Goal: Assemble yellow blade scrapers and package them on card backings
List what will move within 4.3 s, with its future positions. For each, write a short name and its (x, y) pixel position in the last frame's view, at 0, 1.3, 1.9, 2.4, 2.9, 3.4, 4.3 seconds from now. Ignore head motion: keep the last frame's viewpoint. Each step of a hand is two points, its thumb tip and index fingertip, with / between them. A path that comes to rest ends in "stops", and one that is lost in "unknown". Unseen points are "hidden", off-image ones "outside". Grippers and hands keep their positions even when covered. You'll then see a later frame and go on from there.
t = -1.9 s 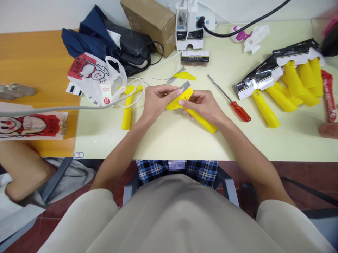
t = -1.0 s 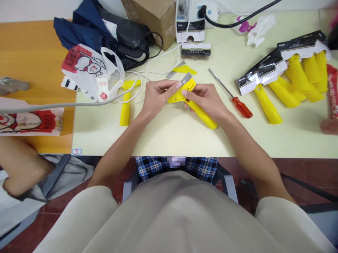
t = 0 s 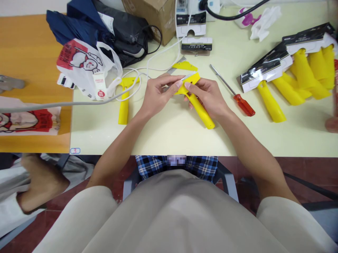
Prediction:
yellow blade scraper: (194, 99) (194, 99) (194, 100) (193, 100) (194, 98) (195, 89) (154, 91)
left hand: (183, 83)/(185, 80) (182, 77)/(183, 81) (181, 79)/(179, 83) (180, 78)/(177, 83) (177, 72)/(178, 80) (181, 74)/(186, 73) (151, 61)/(156, 72)
right hand: (186, 77)/(183, 89) (187, 78)/(186, 87) (184, 80)/(184, 87) (186, 83)/(184, 85) (186, 80)/(186, 83) (200, 51)/(193, 69) (187, 96)/(189, 95)

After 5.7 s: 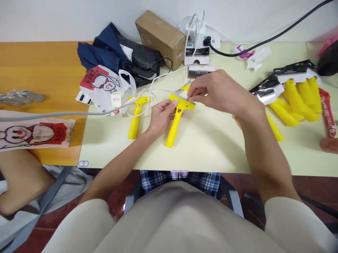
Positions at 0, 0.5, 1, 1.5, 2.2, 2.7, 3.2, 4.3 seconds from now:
yellow blade scraper: (177, 117) (176, 116) (176, 116) (176, 116) (175, 115) (175, 113) (182, 92) (176, 98)
left hand: (180, 100)/(179, 106) (178, 98)/(175, 103) (177, 99)/(176, 101) (177, 100)/(177, 102) (177, 99)/(177, 103) (180, 102)/(167, 83) (182, 107)/(186, 93) (181, 90)/(169, 85)
right hand: (192, 97)/(189, 102) (182, 107)/(186, 106) (183, 106)/(187, 98) (188, 105)/(186, 103) (186, 103)/(188, 105) (184, 100)/(186, 99) (184, 85)/(190, 92) (223, 100)/(217, 97)

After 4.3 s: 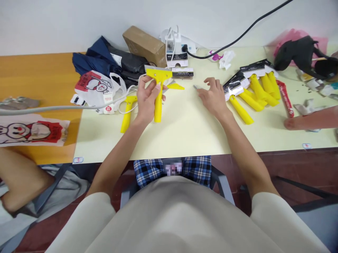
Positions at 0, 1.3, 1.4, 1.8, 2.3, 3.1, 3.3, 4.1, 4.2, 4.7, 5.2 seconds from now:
yellow blade scraper: (159, 91) (178, 117) (178, 117) (178, 117) (178, 118) (175, 113) (175, 114) (177, 112) stops
red-handled screwdriver: (214, 106) (214, 106) (214, 106) (214, 106) (214, 106) (217, 103) (216, 104) (193, 89) (199, 87) (210, 102) (210, 102)
left hand: (160, 83)/(152, 81) (185, 110)/(181, 107) (185, 110)/(181, 107) (184, 110)/(181, 107) (184, 111)/(180, 107) (181, 108)/(177, 104) stops
right hand: (202, 94)/(198, 92) (181, 91)/(180, 86) (177, 89)/(175, 86) (178, 80)/(177, 84) (195, 88)/(193, 87) (207, 90)/(205, 92) (208, 90)/(204, 90) (200, 89)/(195, 90) (203, 86)/(199, 88) (201, 91)/(199, 88) (197, 94)/(197, 92)

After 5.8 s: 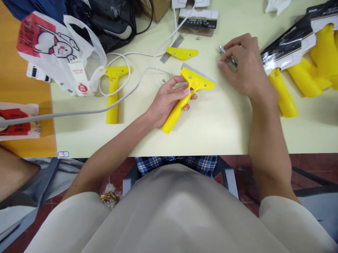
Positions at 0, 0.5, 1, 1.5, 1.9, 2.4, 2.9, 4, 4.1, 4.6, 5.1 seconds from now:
small silver screw: (220, 63) (201, 66) (185, 80) (188, 77) hidden hidden hidden hidden hidden hidden hidden
left hand: (197, 89)/(188, 82) (195, 90)/(190, 82) (195, 88)/(188, 82) (196, 90)/(189, 81) (195, 90)/(188, 79) (196, 83)/(190, 82) (192, 80)/(188, 90) (183, 76)/(185, 86) (184, 75)/(186, 85) (186, 78)/(186, 86) (189, 78)/(187, 85)
right hand: (220, 66)/(218, 63) (208, 65)/(202, 67) (189, 79)/(185, 82) (191, 76)/(190, 78) (189, 76)/(192, 78) (185, 90)/(191, 75) (186, 93)/(194, 77) (187, 90)/(183, 87) (188, 86)/(184, 84) (184, 82)/(189, 83) (184, 84)/(188, 83)

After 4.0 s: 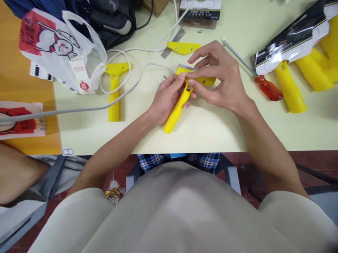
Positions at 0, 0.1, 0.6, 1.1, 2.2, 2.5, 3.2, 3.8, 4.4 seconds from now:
red-handled screwdriver: (255, 77) (255, 77) (255, 77) (255, 77) (255, 77) (255, 77) (255, 77) (255, 77) (291, 93)
left hand: (185, 71)/(187, 81) (186, 71)/(188, 80) (187, 73)/(187, 82) (190, 73)/(189, 81) (188, 73)/(189, 82) (192, 74)/(191, 83) (188, 71)/(185, 82) stops
right hand: (188, 85)/(185, 83) (189, 81)/(185, 79) (186, 77)/(191, 78) (186, 79)/(190, 78) (185, 78)/(190, 78) (182, 81)/(193, 70) (219, 44)/(217, 28) (230, 48)/(216, 48) (251, 35)/(242, 34)

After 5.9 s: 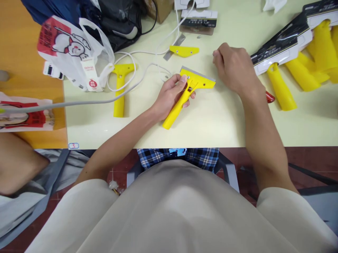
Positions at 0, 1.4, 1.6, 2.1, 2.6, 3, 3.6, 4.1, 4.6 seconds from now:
yellow blade scraper: (186, 96) (177, 89) (177, 89) (178, 88) (178, 90) (178, 89) (177, 90) (175, 87) (177, 85)
small silver screw: (189, 77) (175, 68) (175, 68) (176, 68) (177, 70) (177, 69) (176, 69) (172, 66) (174, 63)
left hand: (189, 72)/(187, 80) (175, 59)/(173, 76) (175, 62)/(174, 75) (175, 60)/(175, 73) (176, 62)/(175, 75) (176, 61)/(175, 75) (176, 61)/(175, 74) (170, 58)/(171, 74) (172, 54)/(173, 72)
right hand: (217, 53)/(213, 60) (190, 79)/(187, 75) (188, 76)/(188, 73) (191, 70)/(192, 70) (190, 69)/(194, 70) (194, 66)/(196, 69) (190, 67)/(194, 69) (185, 82)/(186, 76) (190, 76)/(189, 56)

